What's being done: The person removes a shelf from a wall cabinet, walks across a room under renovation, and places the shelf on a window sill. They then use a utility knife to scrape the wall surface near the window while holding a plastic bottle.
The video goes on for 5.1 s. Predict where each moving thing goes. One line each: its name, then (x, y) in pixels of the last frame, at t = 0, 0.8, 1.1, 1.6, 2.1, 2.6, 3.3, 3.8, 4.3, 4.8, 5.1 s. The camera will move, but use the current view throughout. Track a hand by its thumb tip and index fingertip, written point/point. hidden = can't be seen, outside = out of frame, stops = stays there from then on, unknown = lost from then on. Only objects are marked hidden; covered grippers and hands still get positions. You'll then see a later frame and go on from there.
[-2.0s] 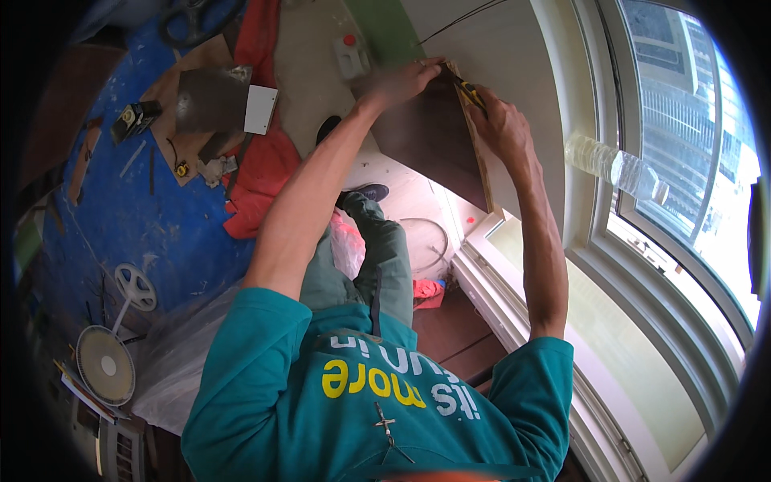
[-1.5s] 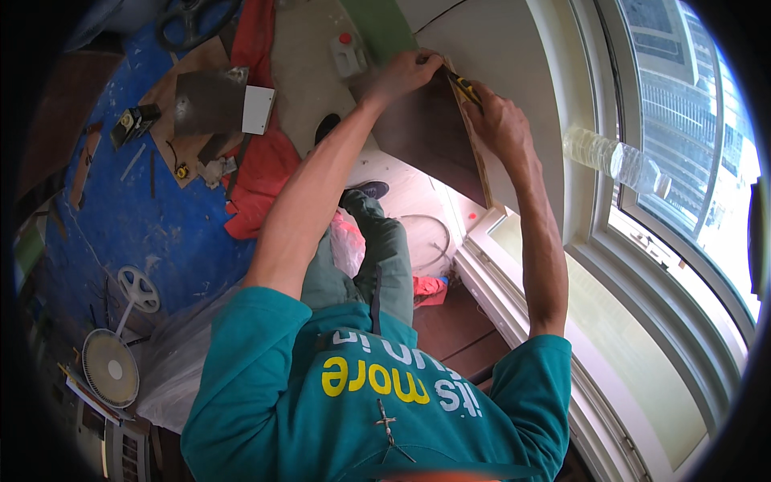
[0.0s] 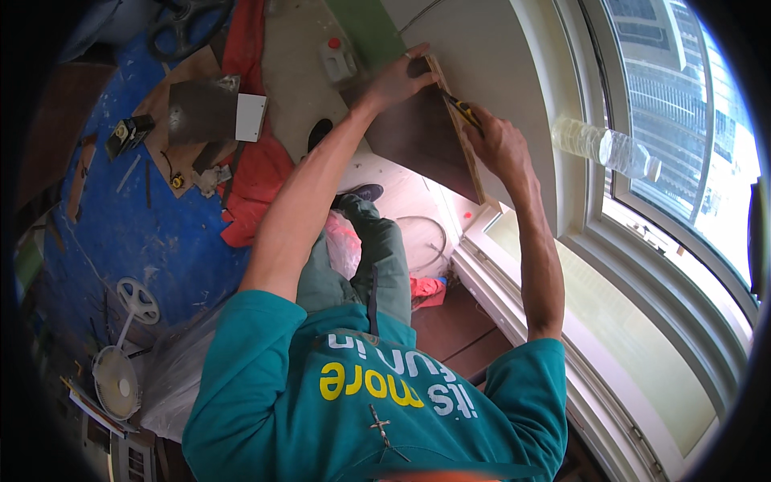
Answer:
yellow and black utility knife: (467, 113) (472, 141) (473, 140) (476, 137) (485, 103) (444, 75) (447, 74) (477, 119) (487, 185) (424, 220) (425, 246)
left hand: (441, 80)/(424, 44) (435, 80)/(424, 41) (438, 75)/(428, 53) (424, 64)/(427, 48) (421, 65)/(426, 40) (417, 68)/(418, 42) (414, 68)/(414, 39) (420, 68)/(418, 40) (440, 58)/(427, 36) (425, 206)/(441, 206) (432, 247)/(438, 226)
right hand: (469, 127)/(472, 111) (472, 156)/(476, 136) (473, 155)/(478, 136) (476, 152)/(480, 133) (485, 121)/(489, 102) (446, 88)/(450, 82) (448, 84)/(453, 81) (480, 128)/(484, 115) (486, 185)/(488, 174) (430, 224)/(429, 211) (424, 261)/(440, 255)

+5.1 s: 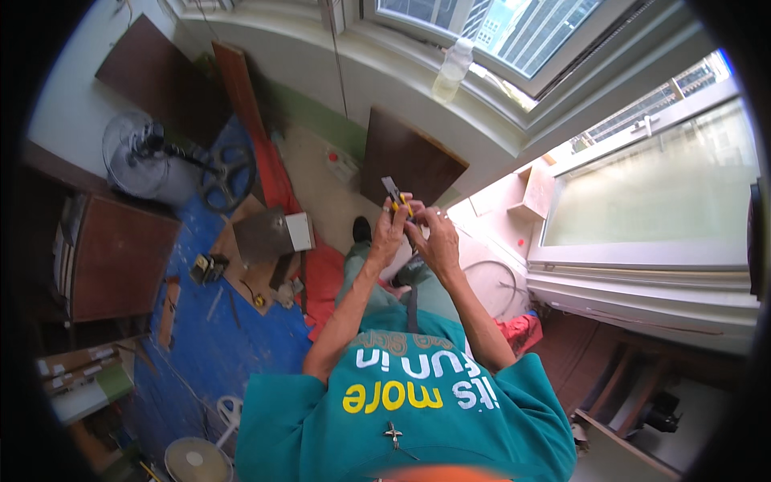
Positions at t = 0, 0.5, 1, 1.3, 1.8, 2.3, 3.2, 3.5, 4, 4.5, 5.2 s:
yellow and black utility knife: (402, 212) (403, 224) (390, 213) (404, 214) (436, 231) (432, 238) (384, 202) (375, 187) (430, 152) (439, 142) (413, 119)
left hand: (402, 207)/(407, 198) (394, 210)/(403, 213) (371, 188)/(385, 188) (380, 184)/(398, 187) (427, 203)/(437, 201) (430, 217)/(430, 217) (378, 195)/(385, 193) (358, 175)/(376, 172) (377, 118)/(365, 123) (380, 123)/(367, 126) (375, 128)/(359, 125)
right hand: (410, 224)/(418, 214) (408, 245)/(401, 239) (398, 228)/(398, 217) (410, 231)/(410, 224) (443, 220)/(450, 206) (438, 232)/(447, 224) (394, 207)/(400, 203) (377, 205)/(379, 193) (432, 172)/(435, 165) (446, 160)/(450, 153) (429, 131)/(417, 117)

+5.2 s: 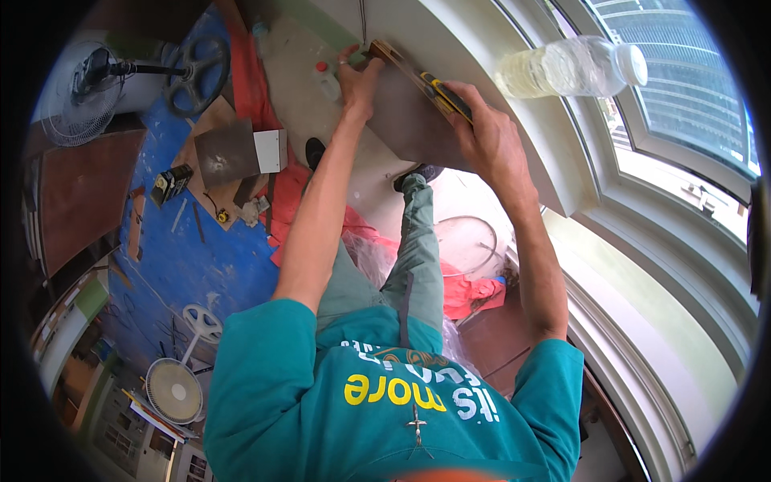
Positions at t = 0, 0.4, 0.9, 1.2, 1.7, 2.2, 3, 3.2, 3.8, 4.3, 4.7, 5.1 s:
yellow and black utility knife: (446, 96) (416, 76) (414, 80) (447, 113) (563, 233) (548, 206) outside outside stops
clear plastic bottle with white cap: (570, 69) (570, 69) (570, 69) (570, 69) (570, 69) (570, 69) (570, 69) (570, 69) (573, 80) (429, 112) (424, 122) (422, 123)
dark brown wooden shelf board: (416, 117) (415, 119) (413, 121) (415, 122) (412, 123) (408, 125) (419, 126) (416, 121) (419, 126) (405, 115) (396, 117) (395, 120)
left hand: (381, 62)/(358, 49) (381, 72)/(356, 55) (378, 77)/(353, 58) (375, 78)/(350, 59) (369, 75)/(350, 58) (365, 76)/(346, 60) (374, 74)/(354, 62) (375, 72)/(353, 60) (374, 74)/(351, 62) stops
right hand: (465, 121)/(453, 88) (428, 91)/(416, 68) (420, 84)/(418, 76) (459, 129)/(451, 107) (568, 256)/(564, 237) (558, 229)/(557, 215) outside (428, 9)/outside (537, 60)/(602, 69) (414, 130)/(441, 92) (414, 135)/(433, 95) (410, 136)/(426, 90)

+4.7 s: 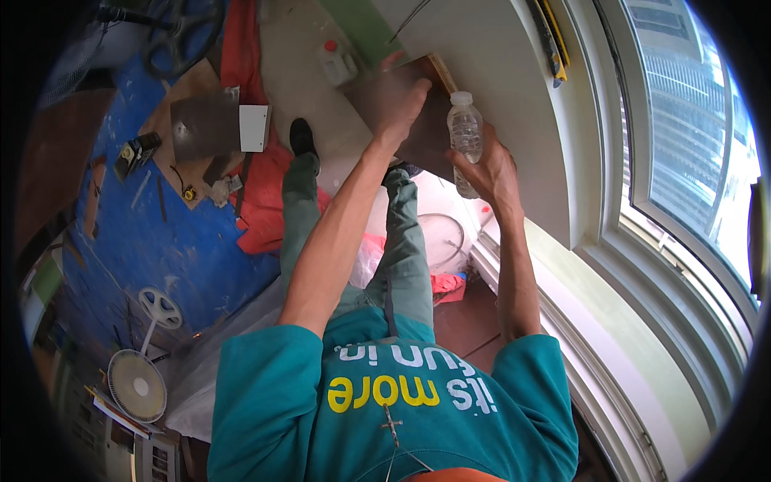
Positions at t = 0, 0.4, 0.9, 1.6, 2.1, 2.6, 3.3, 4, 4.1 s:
clear plastic bottle with white cap: (466, 143) (463, 143) (468, 144) (473, 142) (474, 147) (483, 150) (614, 173) (608, 172) (608, 172)
dark brown wooden shelf board: (416, 120) (411, 124) (408, 128) (412, 132) (411, 132) (420, 121) (440, 135) stops
left hand: (430, 85)/(402, 56) (430, 86)/(403, 55) (429, 84)/(402, 56) (428, 84)/(401, 58) (429, 85)/(403, 58) (425, 89)/(403, 57) (413, 88)/(391, 58) (408, 86)/(382, 60) (408, 87)/(382, 61)
right hand: (457, 155)/(479, 119) (451, 154)/(474, 112) (451, 154)/(475, 113) (456, 148)/(473, 119) (458, 153)/(473, 123) (466, 161)/(493, 131) (603, 167)/(641, 171) (449, 114)/(464, 106) (447, 114)/(462, 106)

